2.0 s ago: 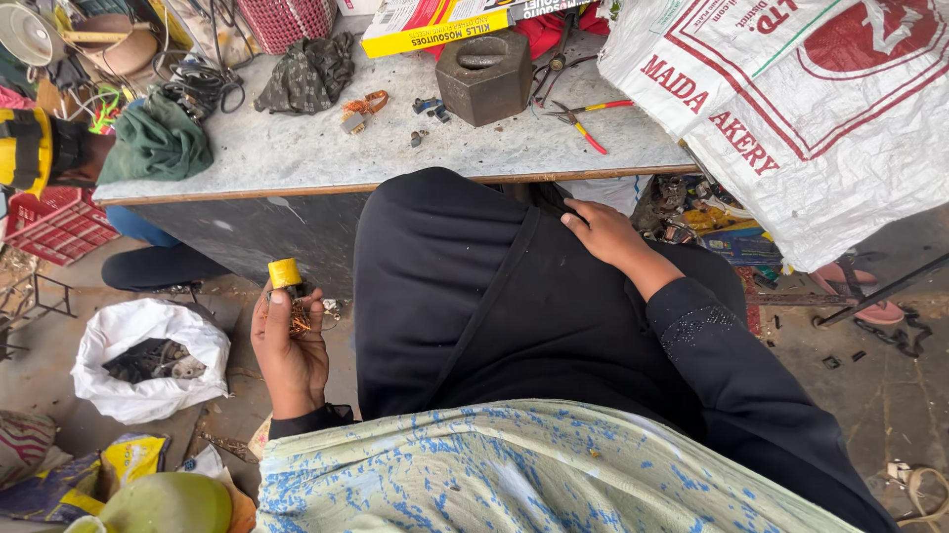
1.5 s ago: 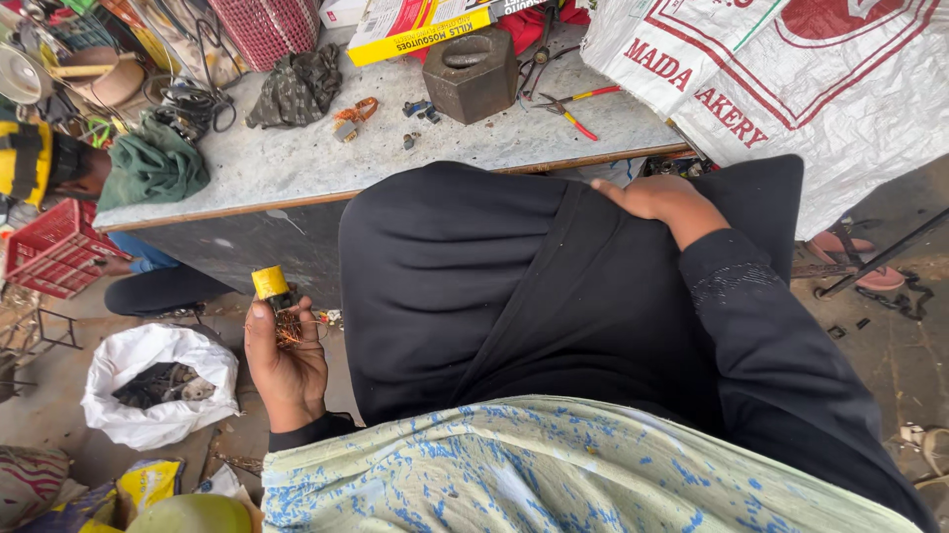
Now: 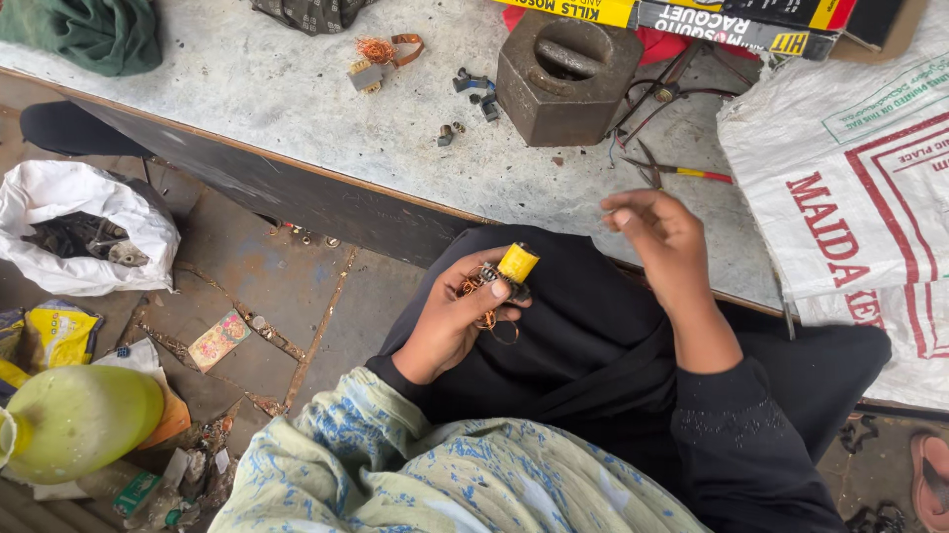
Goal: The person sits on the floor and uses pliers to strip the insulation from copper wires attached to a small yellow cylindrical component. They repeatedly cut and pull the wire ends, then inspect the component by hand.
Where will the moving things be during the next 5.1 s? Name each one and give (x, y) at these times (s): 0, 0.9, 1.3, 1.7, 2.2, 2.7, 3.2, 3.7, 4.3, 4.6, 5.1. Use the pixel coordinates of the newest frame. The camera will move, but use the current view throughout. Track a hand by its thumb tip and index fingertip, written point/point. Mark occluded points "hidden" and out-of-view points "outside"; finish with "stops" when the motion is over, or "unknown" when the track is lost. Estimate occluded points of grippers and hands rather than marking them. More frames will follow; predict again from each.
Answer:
yellow cylindrical component with copper wire bundle: (504, 275) (535, 256) (544, 263) (546, 265) (541, 257) (533, 257) (533, 264) (534, 264) (539, 268) (543, 264) (547, 264)
left hand: (500, 284)/(515, 252) (555, 281)/(541, 228) (561, 289)/(550, 238) (559, 285)/(559, 248) (553, 280)/(553, 239) (532, 259)/(545, 231) (535, 265)/(551, 244) (537, 268)/(552, 244) (540, 272)/(554, 247) (556, 285)/(553, 234) (568, 280)/(565, 232)
right hand: (618, 215)/(614, 202) (572, 247)/(573, 241) (578, 252)/(584, 245) (582, 260)/(588, 248) (579, 252)/(580, 240) (559, 263)/(569, 247) (562, 268)/(567, 258) (561, 268)/(565, 261) (562, 278)/(569, 268) (569, 272)/(572, 256) (570, 272)/(566, 259)

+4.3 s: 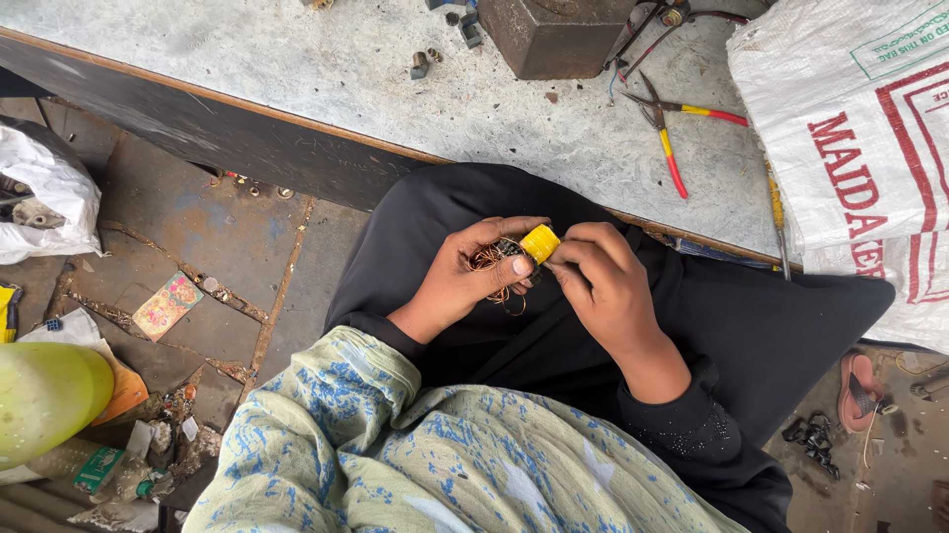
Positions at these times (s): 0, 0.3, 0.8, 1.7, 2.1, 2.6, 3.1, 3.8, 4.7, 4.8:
yellow cylindrical component with copper wire bundle: (523, 253) (529, 248) (533, 243) (544, 217) (540, 223) (539, 222) (546, 219) (543, 227) (530, 232) (529, 233)
left hand: (525, 263)/(543, 225) (544, 278)/(542, 211) (560, 268)/(557, 207) (564, 248)/(561, 178) (556, 247)/(557, 185) (553, 252)/(553, 195) (559, 261)/(557, 192) (545, 259)/(543, 222) (528, 256)/(542, 197) (533, 259)/(541, 206)
right hand: (552, 264)/(560, 254) (561, 256)/(565, 237) (561, 248)/(557, 232) (567, 235)/(553, 194) (566, 238)/(562, 203) (562, 249)/(565, 222) (568, 238)/(580, 217) (576, 241)/(583, 221) (554, 263)/(577, 228) (554, 262)/(576, 230)

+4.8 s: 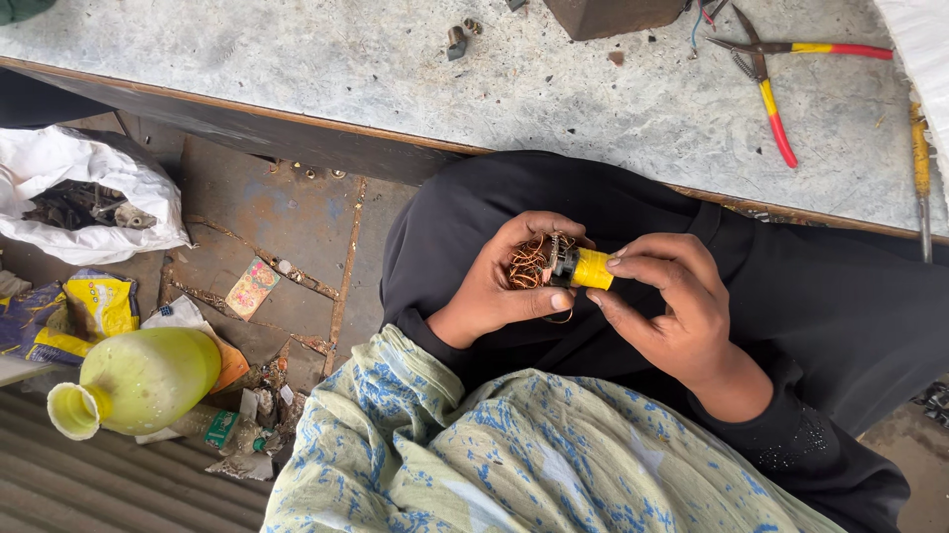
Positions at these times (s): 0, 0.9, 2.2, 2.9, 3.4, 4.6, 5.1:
yellow cylindrical component with copper wire bundle: (562, 265) (571, 265) (578, 279) (581, 275) (583, 273) (580, 269) (576, 259)
left hand: (566, 301)/(575, 228) (586, 308)/(587, 240) (583, 317)/(598, 251) (593, 315)/(595, 248) (584, 306)/(596, 244) (600, 314)/(589, 247) (592, 300)/(575, 230)
right hand: (592, 291)/(615, 265) (597, 293)/(612, 267) (617, 294)/(618, 278) (617, 282)/(616, 265) (623, 298)/(619, 279) (608, 292)/(627, 269) (609, 280)/(631, 258)

